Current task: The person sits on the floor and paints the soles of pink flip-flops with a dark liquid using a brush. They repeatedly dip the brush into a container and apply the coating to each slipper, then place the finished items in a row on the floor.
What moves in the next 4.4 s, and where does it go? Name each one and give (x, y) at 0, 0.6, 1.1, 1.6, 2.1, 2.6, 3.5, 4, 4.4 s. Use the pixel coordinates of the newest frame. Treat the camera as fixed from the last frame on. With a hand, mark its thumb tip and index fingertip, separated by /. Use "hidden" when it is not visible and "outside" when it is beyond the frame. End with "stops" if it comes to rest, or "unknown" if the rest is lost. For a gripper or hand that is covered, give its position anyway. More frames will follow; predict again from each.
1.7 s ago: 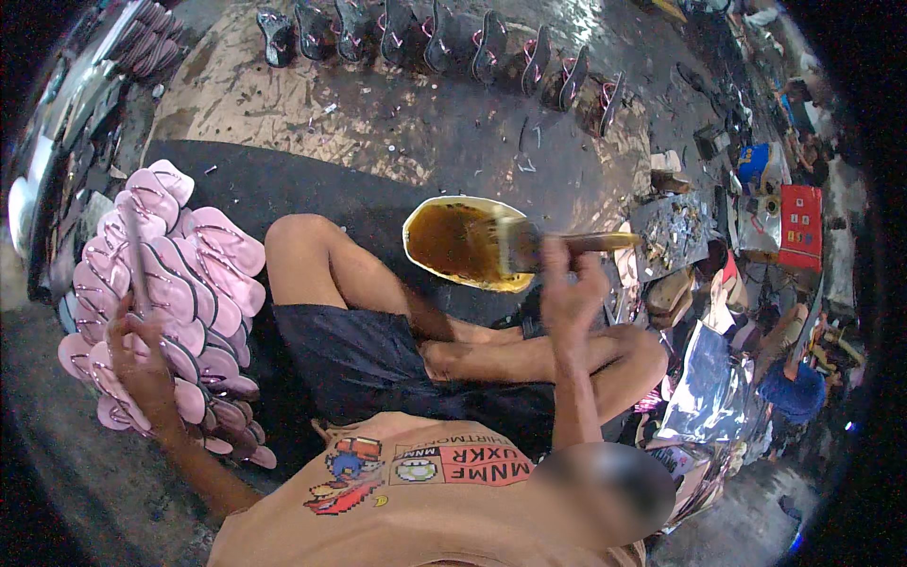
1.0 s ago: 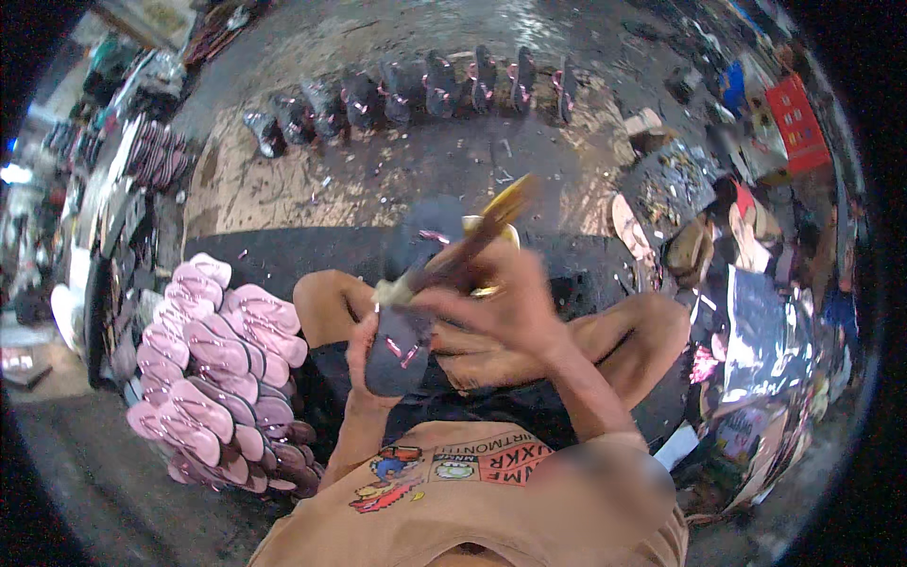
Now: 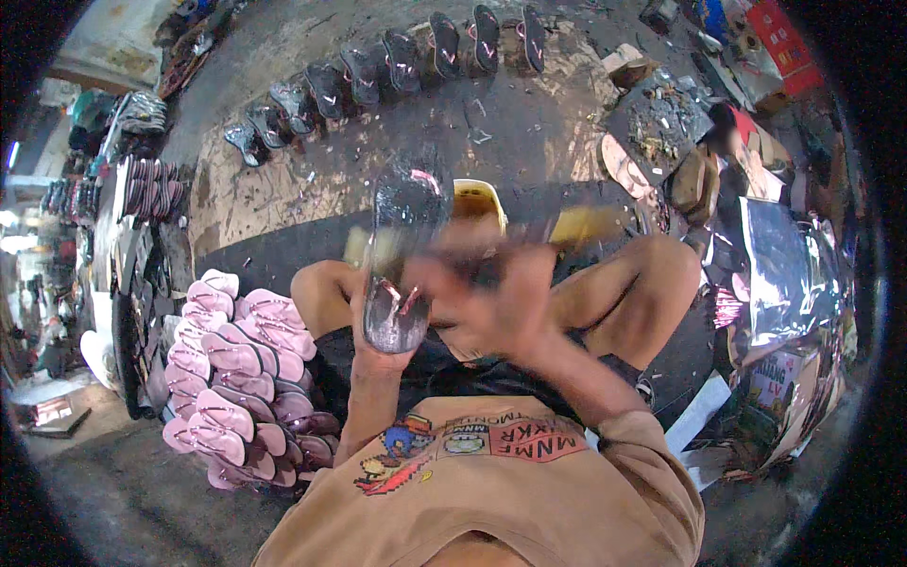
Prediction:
wooden-handled paint brush: (482, 244) (455, 326) (567, 120) (704, 173) (697, 156) (469, 206) (529, 174) (475, 183) (515, 177)
pink flip-flop with black sole: (404, 252) (397, 213) (456, 242) (547, 28) (564, 35) (580, 42) stops
pink flip-flop with black sole: (275, 315) (275, 315) (275, 315) (275, 315) (275, 315) (280, 312) (334, 280) (382, 285) (398, 262)
left hand: (370, 267)/(400, 246) (354, 242)/(387, 217) (394, 237)/(426, 213) (536, 23)/(531, 19) (479, 105)/(478, 101) (283, 301)/(280, 315) (320, 307)/(345, 280) (333, 317)/(386, 290) (383, 314)/(403, 281)
right hand: (409, 299)/(405, 275) (431, 313)/(439, 288) (525, 163)/(545, 148) (667, 152)/(681, 156) (652, 148)/(659, 140) (467, 215)/(473, 202) (506, 175)/(514, 158) (426, 204)/(439, 184) (437, 238)/(448, 219)

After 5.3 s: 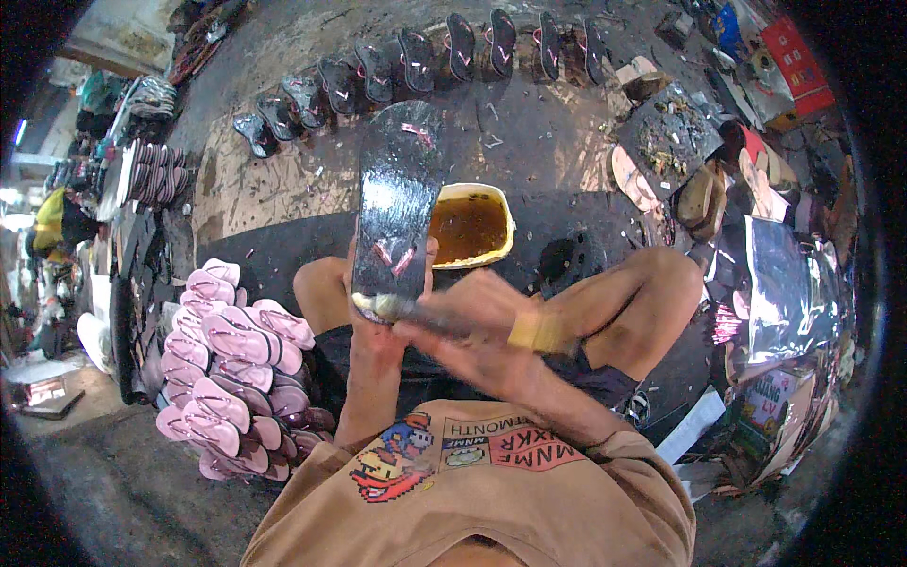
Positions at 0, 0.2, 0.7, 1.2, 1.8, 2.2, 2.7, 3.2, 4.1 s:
wooden-handled paint brush: (461, 323) (549, 189) (580, 114) (559, 123) (475, 223) (551, 235) (430, 228) (520, 156) (441, 308)
pink flip-flop with black sole: (397, 210) (415, 215) (169, 148) (235, 166) (234, 154) stops
pink flip-flop with black sole: (241, 336) (241, 336) (241, 336) (241, 336) (238, 341) (308, 290) (377, 265) (397, 285) (369, 222)
left hand: (354, 243)/(386, 222) (370, 240)/(398, 224) (170, 161)/(175, 151) (223, 171)/(227, 176) (232, 343)/(230, 356) (311, 333)/(301, 312) (348, 293)/(390, 273) (348, 316)/(402, 283) (345, 268)/(365, 223)
right hand: (429, 291)/(445, 273) (462, 242)/(479, 232) (559, 123)/(576, 128) (523, 142)/(543, 140) (482, 218)/(487, 208) (553, 216)/(559, 221) (431, 235)/(441, 211) (438, 204)/(457, 183) (408, 304)/(423, 279)

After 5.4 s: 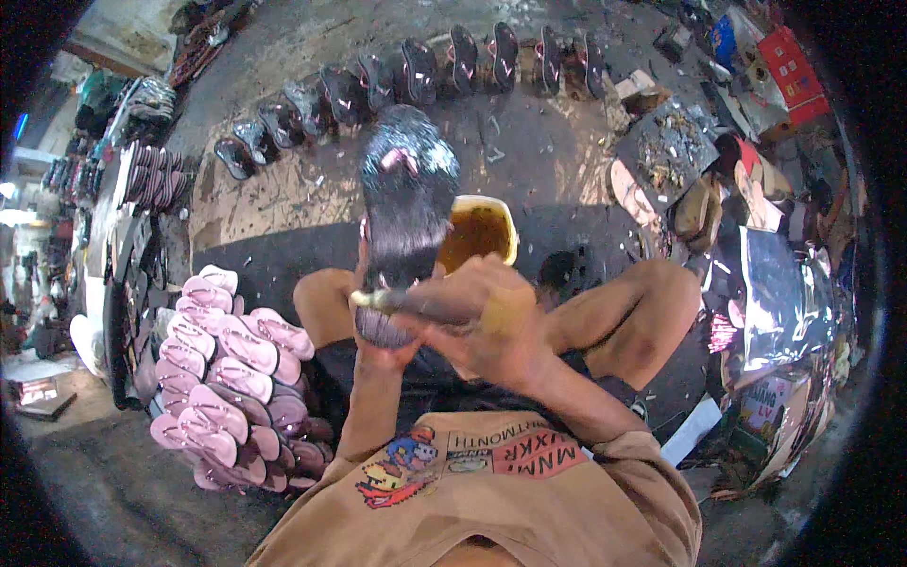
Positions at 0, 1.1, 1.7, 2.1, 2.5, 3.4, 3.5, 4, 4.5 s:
wooden-handled paint brush: (446, 305) (535, 107) (467, 236) (543, 257) (555, 189) (513, 180) (456, 298) (473, 272) (440, 318)
pink flip-flop with black sole: (404, 227) (195, 203) (210, 186) stops
pink flip-flop with black sole: (217, 279) (217, 279) (203, 275) (280, 281) (321, 283) (396, 273) (393, 253) (386, 233) (362, 212)
left hand: (362, 270)/(392, 249) (213, 206)/(211, 210) (203, 277)/(207, 281) (298, 337)/(289, 313) (315, 322)/(342, 296) (372, 321)/(406, 299) (352, 299)/(390, 280) (356, 272)/(379, 236) (341, 267)/(375, 237)
right hand: (415, 292)/(428, 265) (523, 140)/(535, 138) (475, 237)/(480, 227) (550, 238)/(559, 238) (537, 186)/(542, 180) (447, 210)/(464, 192) (410, 331)/(417, 307) (391, 320)/(412, 293) (404, 303)/(420, 278)

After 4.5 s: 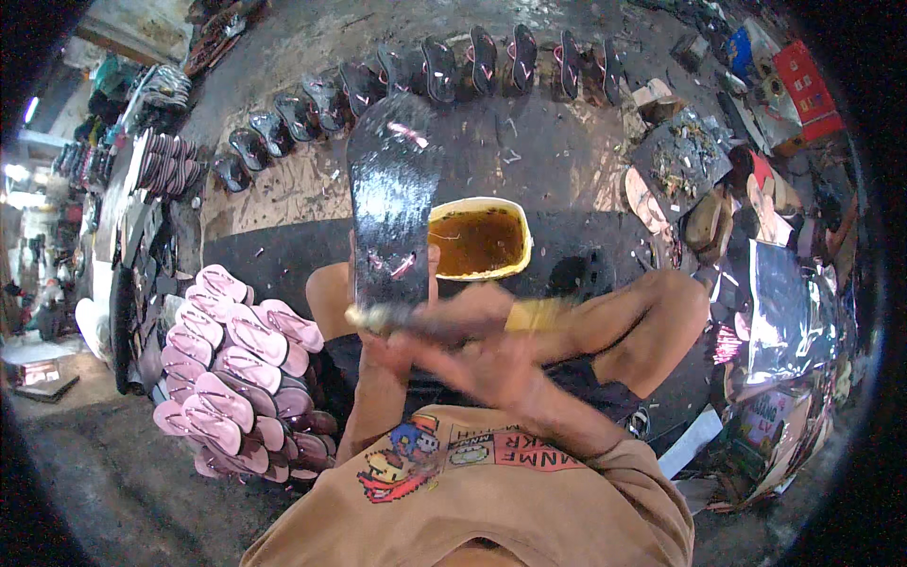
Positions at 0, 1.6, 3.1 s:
wooden-handled paint brush: (461, 320) (561, 207) (555, 222)
pink flip-flop with black sole: (393, 210) (282, 205) (277, 200)
left hand: (362, 262)/(398, 234) (292, 222)/(278, 215) (296, 231)/(278, 221)
right hand: (426, 303)/(444, 279) (529, 209)/(545, 200) (522, 228)/(538, 222)

